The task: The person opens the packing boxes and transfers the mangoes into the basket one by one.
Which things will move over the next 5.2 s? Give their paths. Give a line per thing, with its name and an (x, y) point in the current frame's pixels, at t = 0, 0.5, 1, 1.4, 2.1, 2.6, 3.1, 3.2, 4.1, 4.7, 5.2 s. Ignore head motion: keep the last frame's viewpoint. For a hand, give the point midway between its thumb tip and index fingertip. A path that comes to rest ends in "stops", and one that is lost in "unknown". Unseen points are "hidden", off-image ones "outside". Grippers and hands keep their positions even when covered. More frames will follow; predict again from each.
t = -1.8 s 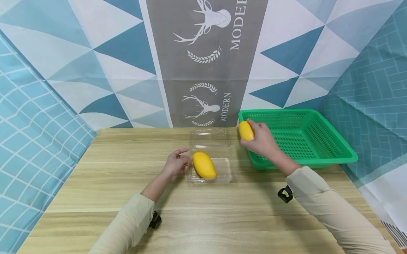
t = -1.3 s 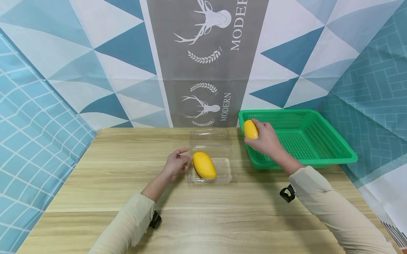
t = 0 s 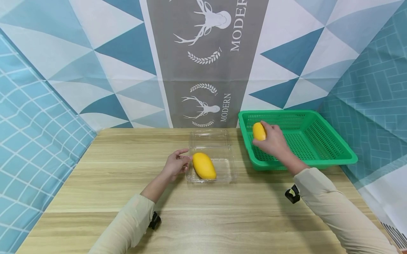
yellow mango: (260, 133) (263, 134) (266, 135) (268, 136) (269, 136) (272, 137) (274, 137) (274, 137) (276, 138) stops
right hand: (257, 131) (260, 132) (263, 132) (265, 133) (266, 134) (269, 134) (271, 134) stops

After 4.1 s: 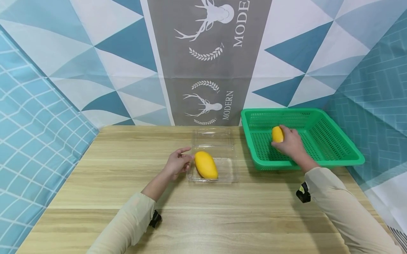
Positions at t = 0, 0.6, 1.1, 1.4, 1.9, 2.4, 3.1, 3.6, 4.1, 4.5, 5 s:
yellow mango: (279, 137) (279, 138) (280, 139) (281, 139) (281, 140) (282, 141) (281, 144) stops

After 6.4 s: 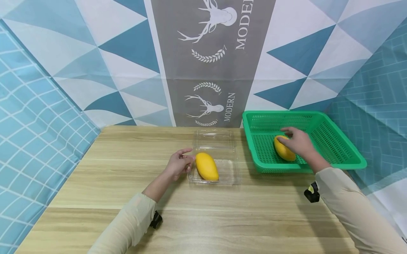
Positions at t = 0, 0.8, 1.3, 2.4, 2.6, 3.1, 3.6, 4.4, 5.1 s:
right hand: (277, 134) (273, 132) (270, 131) (261, 131) (259, 132) (255, 134) (248, 135) (241, 139) (237, 141)

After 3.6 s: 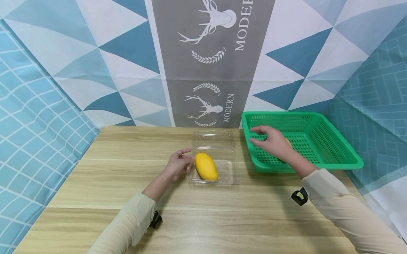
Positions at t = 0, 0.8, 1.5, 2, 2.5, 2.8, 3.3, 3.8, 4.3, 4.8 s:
right hand: (247, 135) (240, 139) (236, 141) (231, 143) (226, 145) (222, 146) (217, 150) (212, 154) (209, 156) (206, 159)

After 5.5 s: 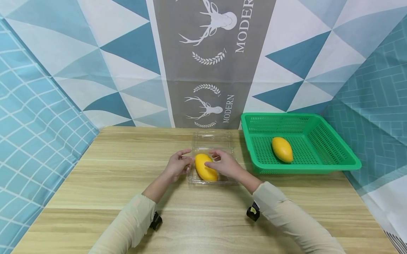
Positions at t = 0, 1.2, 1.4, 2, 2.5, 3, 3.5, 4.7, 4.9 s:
yellow mango: (206, 168) (206, 168) (206, 168) (206, 168) (206, 168) (206, 168) (206, 167) (210, 161) (211, 160)
right hand: (203, 159) (199, 160) (199, 160) (198, 161) (195, 162) (194, 162) (195, 162) (200, 155) (200, 154)

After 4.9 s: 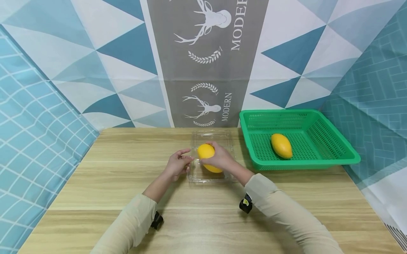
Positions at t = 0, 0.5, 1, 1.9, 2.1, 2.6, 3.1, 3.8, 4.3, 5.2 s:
yellow mango: (210, 158) (212, 155) (214, 153) (218, 147) (220, 146) (221, 144) (225, 141) (232, 137) (236, 136) (242, 135)
right hand: (199, 152) (202, 149) (204, 146) (208, 140) (210, 139) (212, 137) (216, 133) (223, 130) (227, 128) (235, 127)

